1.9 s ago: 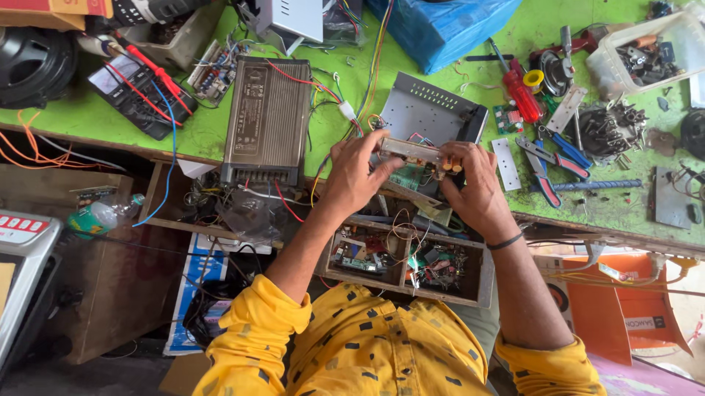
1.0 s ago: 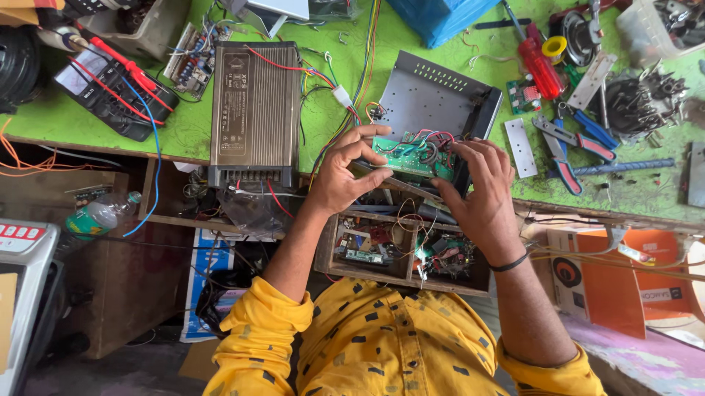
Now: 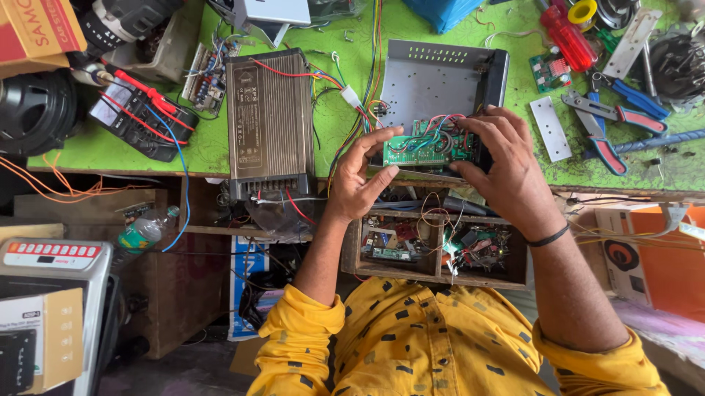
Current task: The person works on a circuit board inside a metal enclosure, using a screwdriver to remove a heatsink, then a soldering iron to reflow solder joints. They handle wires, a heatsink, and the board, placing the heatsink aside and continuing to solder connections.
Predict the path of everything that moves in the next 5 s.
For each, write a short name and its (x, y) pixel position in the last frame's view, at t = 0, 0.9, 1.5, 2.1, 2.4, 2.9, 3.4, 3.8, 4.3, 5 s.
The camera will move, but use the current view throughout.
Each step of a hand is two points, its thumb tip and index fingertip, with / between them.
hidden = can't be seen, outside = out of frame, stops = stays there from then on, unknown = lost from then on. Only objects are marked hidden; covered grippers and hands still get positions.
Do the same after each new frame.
green circuit board with metal heatsink: (430, 148) (422, 152) (423, 153) (420, 148) (422, 132) (426, 120) (423, 123) (412, 134) (410, 138) (408, 140)
left hand: (397, 170)/(392, 133) (384, 170)/(381, 135) (384, 170)/(386, 146) (377, 147)/(377, 132) (387, 150)/(379, 121) (392, 117)/(395, 104) (398, 130)/(384, 102) (399, 144)/(389, 116) (393, 153)/(383, 140) (392, 153)/(384, 138)

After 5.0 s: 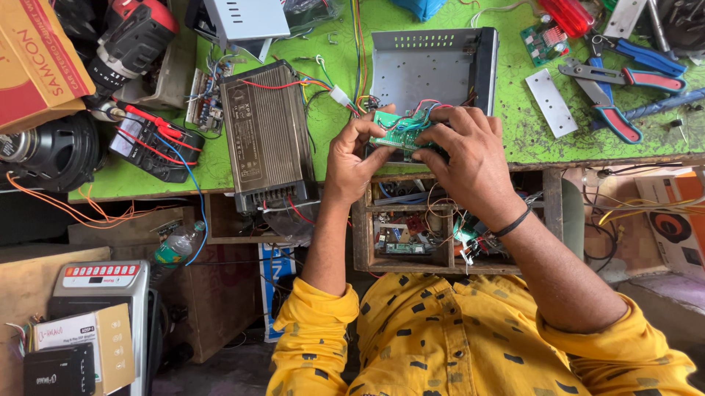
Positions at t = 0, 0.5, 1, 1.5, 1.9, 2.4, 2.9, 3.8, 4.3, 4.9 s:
green circuit board with metal heatsink: (408, 132) (415, 122) (414, 123) (415, 124) (412, 124) (412, 125) (411, 126) (409, 125) (391, 77) (406, 105)
left hand: (394, 147)/(383, 134) (385, 128)/(383, 106) (383, 119)/(379, 102) (385, 124)/(383, 109) (382, 125)/(382, 107) (381, 124)/(382, 116) (384, 127)/(378, 122) (382, 125)/(380, 118) (350, 79)/(343, 85) (388, 111)/(366, 81)
right hand: (416, 157)/(424, 141) (433, 126)/(429, 112) (433, 120)/(429, 113) (436, 123)/(426, 112) (433, 122)/(426, 112) (431, 124)/(424, 115) (429, 125)/(423, 114) (427, 137)/(421, 119) (403, 86)/(404, 67) (419, 111)/(419, 90)

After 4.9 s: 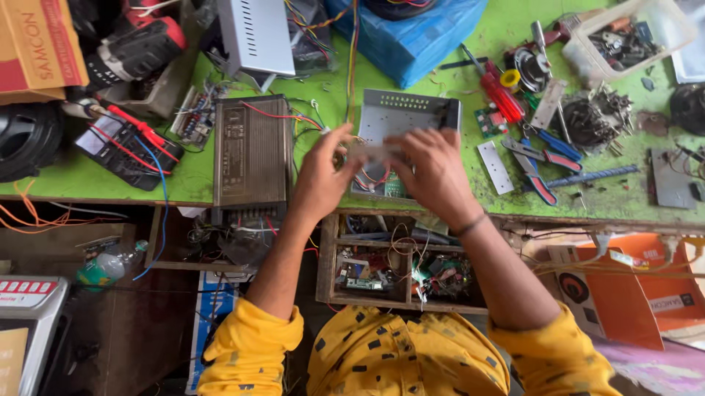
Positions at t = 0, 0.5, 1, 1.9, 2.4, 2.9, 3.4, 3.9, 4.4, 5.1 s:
green circuit board with metal heatsink: (380, 153) (395, 170) (389, 160) (408, 158) (422, 156) (432, 125) (435, 190) (474, 202) (395, 247) (434, 260)
open grey metal enclosure with black front panel: (408, 141) (407, 143) (402, 140) (398, 113) (410, 89) (519, 60) (468, 130) (521, 151) (412, 184) (438, 201)
wire harness with white plastic connector: (326, 131) (326, 131) (326, 131) hidden hidden (382, 74) (362, 115) (392, 127) (349, 161) (335, 209)
left hand: (365, 155)/(347, 127) (369, 138)/(353, 134) (360, 147)/(345, 127) (402, 123)/(393, 105) (344, 106)/(362, 103) (356, 120)/(363, 112) (341, 129)/(367, 131) (360, 171)/(356, 149) (331, 155)/(340, 138) (317, 189)/(319, 188)
right hand: (391, 159)/(393, 142) (436, 169)/(460, 155) (434, 163)/(454, 135) (448, 168)/(450, 146) (466, 147)/(477, 131) (502, 133)/(588, 96) (497, 177)/(520, 139) (546, 215)/(567, 185) (454, 227)/(462, 193) (483, 232)/(479, 201)

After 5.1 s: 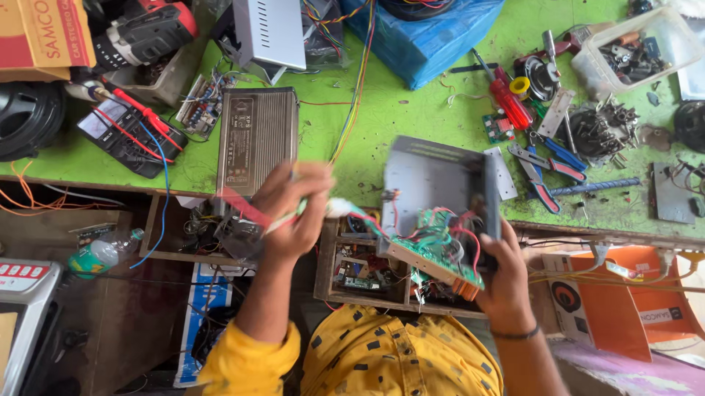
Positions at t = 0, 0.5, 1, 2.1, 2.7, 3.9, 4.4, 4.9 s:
green circuit board with metal heatsink: (433, 263) (442, 187) (428, 173) (413, 157) (414, 159) (404, 171) (411, 172) (414, 180)
open grey metal enclosure with black front panel: (441, 204) (400, 150) stops
wire harness with white plastic connector: (338, 207) (370, 260) hidden (357, 241) stops
left hand: (322, 185)/(325, 184) (369, 351)/(369, 303) (380, 235)/(370, 184) (402, 166)/(400, 143) (402, 164)/(400, 149) (381, 175)/(373, 148) (400, 185)/(394, 158) (395, 196)/(398, 175)
right hand: (484, 237)/(481, 206) (460, 129)/(463, 113) (461, 184)/(462, 157) (436, 168)/(435, 146) (436, 166)/(433, 149) (418, 183)/(428, 166) (431, 181)/(445, 154) (474, 196)/(477, 189)

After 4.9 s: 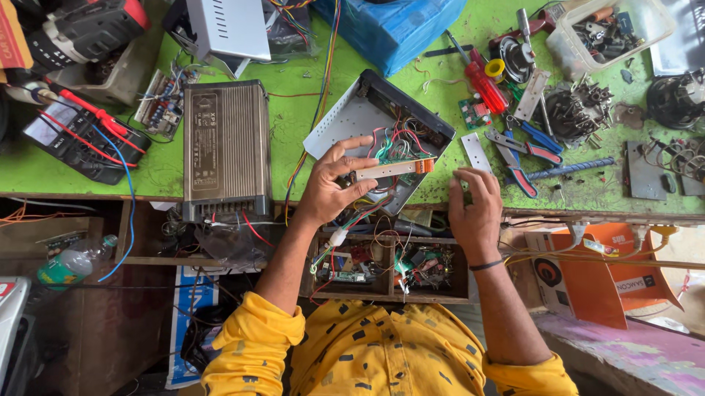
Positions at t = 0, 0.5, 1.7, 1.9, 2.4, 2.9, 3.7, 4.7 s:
green circuit board with metal heatsink: (393, 169) (392, 167) (364, 139) (361, 139) (367, 139) stops
left hand: (376, 187)/(377, 165) (373, 186)/(371, 159) (334, 142)/(339, 145) (334, 144)/(338, 144) (344, 151)/(347, 139) (353, 158)/(351, 139) stops
right hand: (455, 182)/(458, 175) (447, 186)/(450, 178) (538, 156)/(529, 145) (610, 128)/(595, 126) (656, 62)/(642, 58) (639, 60)/(627, 57) (633, 64)/(621, 61) (635, 67)/(622, 63)

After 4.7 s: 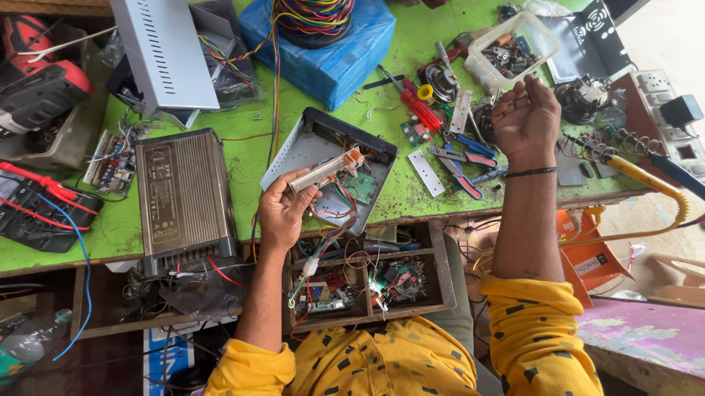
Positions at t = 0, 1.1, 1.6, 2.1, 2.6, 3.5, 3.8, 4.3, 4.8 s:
right hand: (540, 78)/(530, 76) (539, 82)/(530, 79) (540, 82)/(530, 80) (508, 102)/(504, 104) (412, 160)/(400, 141) (401, 161)/(393, 156) (405, 162)/(398, 157) stops

